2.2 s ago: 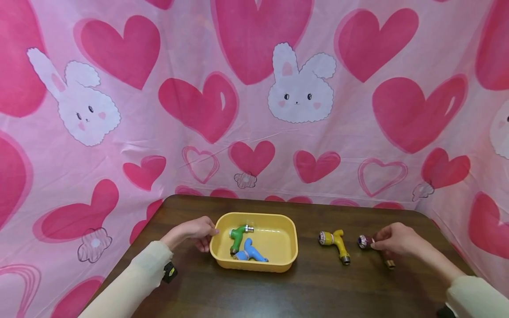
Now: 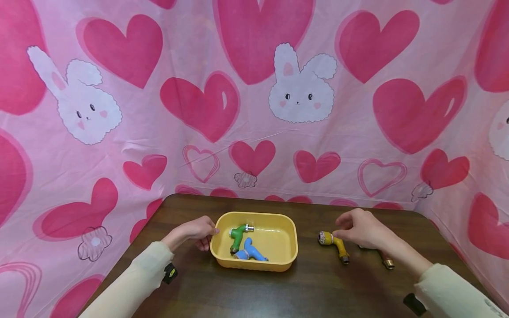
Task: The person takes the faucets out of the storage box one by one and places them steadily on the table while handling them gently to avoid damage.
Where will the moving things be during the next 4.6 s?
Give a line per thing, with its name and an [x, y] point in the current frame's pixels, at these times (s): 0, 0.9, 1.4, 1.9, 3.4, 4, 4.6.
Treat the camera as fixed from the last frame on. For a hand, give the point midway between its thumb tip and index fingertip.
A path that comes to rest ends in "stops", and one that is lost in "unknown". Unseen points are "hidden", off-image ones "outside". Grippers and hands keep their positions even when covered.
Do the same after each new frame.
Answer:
right hand: [337, 232] [321, 233] [316, 236] [310, 234] [289, 237] [280, 242] [274, 244]

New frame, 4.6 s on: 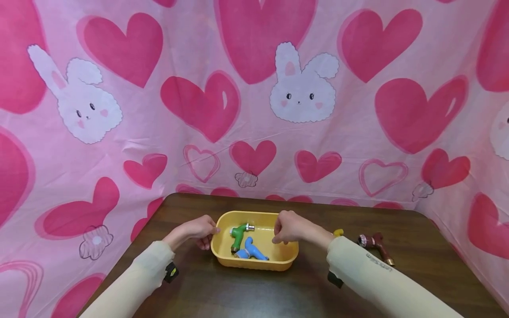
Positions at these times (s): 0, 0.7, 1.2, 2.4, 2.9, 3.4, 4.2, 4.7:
right hand: [275, 244] [267, 248] [264, 250] [260, 256] [259, 258] [260, 258] [265, 255] [267, 253]

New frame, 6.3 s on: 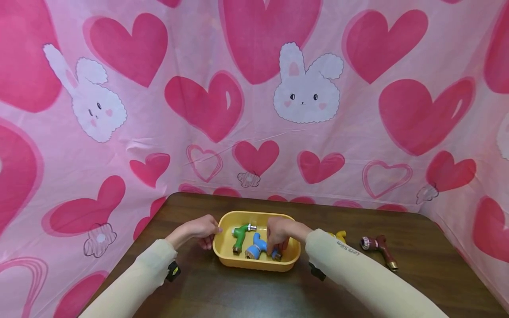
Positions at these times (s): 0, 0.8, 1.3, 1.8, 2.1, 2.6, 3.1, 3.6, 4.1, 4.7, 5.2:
blue faucet: [260, 245] [262, 240] [262, 239] [264, 237] [264, 237] [266, 236] [268, 235] [271, 233] [275, 236] [280, 236] [283, 236]
right hand: [268, 253] [270, 248] [271, 247] [272, 247] [273, 247] [275, 246] [277, 245] [280, 244] [284, 247] [289, 247] [292, 249]

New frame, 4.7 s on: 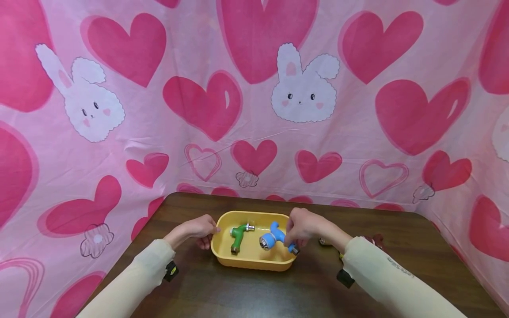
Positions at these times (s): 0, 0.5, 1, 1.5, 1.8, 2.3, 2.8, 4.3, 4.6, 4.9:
blue faucet: [278, 235] [280, 235] [284, 236] [286, 236] [287, 234] [289, 236] [290, 239] [304, 243] [307, 244] [308, 244]
right hand: [287, 246] [289, 247] [294, 248] [295, 250] [296, 250] [299, 251] [299, 256] [312, 259] [315, 261] [317, 262]

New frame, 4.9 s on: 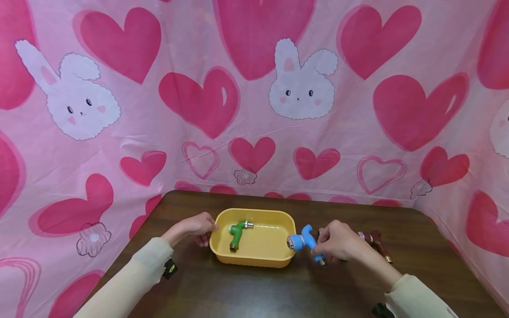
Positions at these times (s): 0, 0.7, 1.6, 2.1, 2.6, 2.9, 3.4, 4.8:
blue faucet: [308, 239] [313, 242] [319, 249] [323, 251] [327, 255] [329, 257] [330, 260] [337, 272]
right hand: [317, 257] [322, 259] [329, 267] [333, 271] [337, 274] [338, 275] [340, 279] [346, 292]

